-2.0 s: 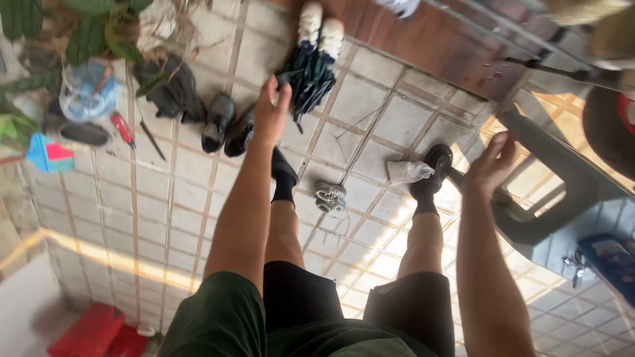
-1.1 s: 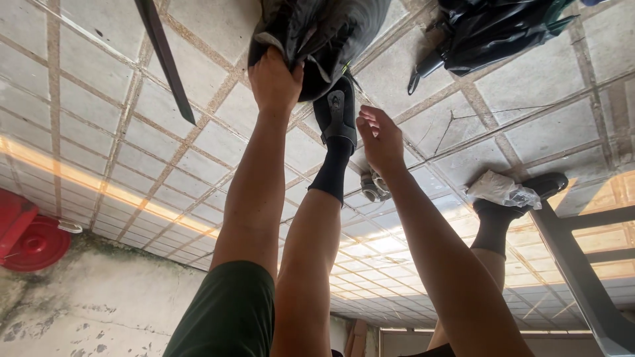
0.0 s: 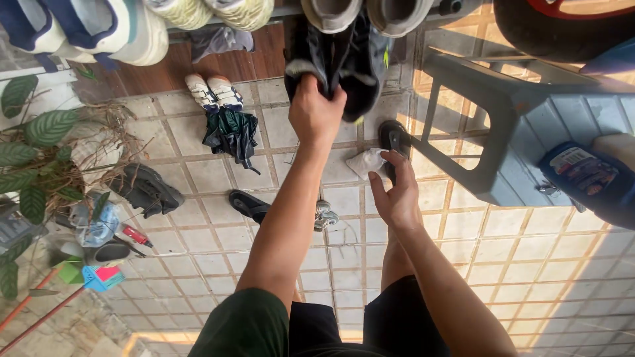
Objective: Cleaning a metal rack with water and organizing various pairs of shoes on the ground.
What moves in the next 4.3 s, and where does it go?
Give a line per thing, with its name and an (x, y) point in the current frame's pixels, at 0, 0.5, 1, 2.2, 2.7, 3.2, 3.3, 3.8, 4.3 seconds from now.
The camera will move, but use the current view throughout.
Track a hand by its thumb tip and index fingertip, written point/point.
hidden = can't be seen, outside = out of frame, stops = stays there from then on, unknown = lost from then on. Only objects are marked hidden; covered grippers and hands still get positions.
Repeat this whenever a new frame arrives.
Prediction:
pair of black sneakers with yellow accents: (335, 64) hidden hidden hidden (367, 17) stops
pair of small gray sneakers: (324, 215) (324, 215) (324, 215) (313, 184) (277, 66) (277, 25) (281, 21) (272, 20) (272, 20)
left hand: (339, 86)/(320, 79) (345, 24)/(326, 22) unknown
right hand: (373, 173)/(385, 154) (372, 179)/(381, 160) (356, 174)/(362, 159) (305, 206)/(312, 200) (284, 106)/(285, 90) (293, 38)/(284, 13) (293, 36)/(287, 5) (295, 49)/(278, 8) (216, 124)/(226, 109)

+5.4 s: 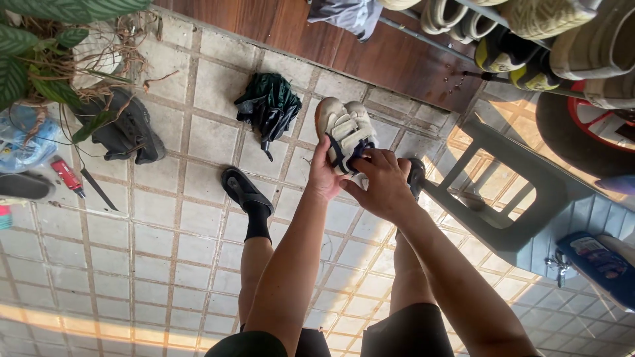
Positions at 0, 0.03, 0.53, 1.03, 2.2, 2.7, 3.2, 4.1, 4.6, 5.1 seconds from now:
pair of small white velcro sneakers: (346, 132) (351, 132) (383, 38) hidden hidden hidden hidden hidden hidden hidden
dark green folding umbrella: (269, 106) (269, 106) (269, 106) (269, 106) (311, 124) (356, 88) (399, 54) hidden hidden (402, 48)
black chunky sneaker: (109, 129) (109, 129) (109, 129) (109, 129) (109, 129) (109, 129) (109, 129) (120, 160) (104, 167) (262, 194)
black chunky sneaker: (142, 127) (142, 127) (142, 127) (142, 127) (142, 127) (142, 127) (142, 127) (137, 147) (142, 152) (298, 181)
left hand: (316, 136)/(346, 128) (321, 132)/(348, 125) (310, 109)/(335, 98) (267, 154)/(275, 147) (322, 135)/(317, 123) (380, 86)/(356, 65) (322, 120)/(297, 110) (138, 166)/(122, 160) (141, 184)/(134, 181) (297, 223)/(290, 209)
right hand: (344, 187)/(352, 165) (348, 188)/(355, 165) (366, 73)/(373, 62) (379, 11)/outside (308, 154)/(317, 139) unknown

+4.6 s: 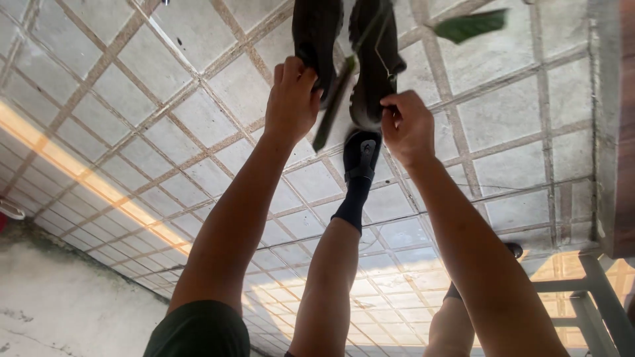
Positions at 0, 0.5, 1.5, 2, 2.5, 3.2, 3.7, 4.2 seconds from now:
black chunky sneaker: (317, 40) (544, 292) outside outside hidden hidden hidden hidden
black chunky sneaker: (374, 60) (560, 287) outside outside hidden hidden hidden hidden
small white plastic bag: (488, 260) (488, 260) (488, 260) (488, 260) (488, 260) (483, 254) (626, 294) hidden
left hand: (319, 92)/(315, 80) (509, 322)/(521, 308) outside outside outside (451, 256)/(457, 222) (517, 276)/(532, 239) outside
right hand: (386, 110)/(382, 105) (494, 313)/(508, 287) outside outside unknown

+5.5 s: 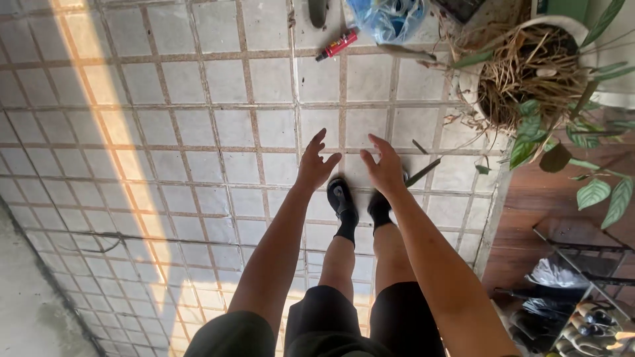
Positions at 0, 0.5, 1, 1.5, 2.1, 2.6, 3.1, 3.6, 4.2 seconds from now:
plastic bag with blue clogs: (387, 17) (387, 17) outside outside (467, 222) (589, 243) (600, 215) stops
left hand: (339, 157)/(323, 130) (330, 126)/(313, 112) (351, 99)/(335, 83) (320, 57)/(314, 53) (353, 147)/(353, 122) (485, 239)/(481, 212) (523, 243)/(519, 216) (396, 182)/(389, 160) (457, 3)/outside
right hand: (363, 151)/(371, 135) (395, 26)/(408, 3) (390, 4)/(396, 9) (383, 56)/(377, 64) (454, 242)/(436, 247) (564, 251)/(551, 250) (540, 221)/(566, 225) (471, 222)/(470, 220) (488, 164)/(482, 162)

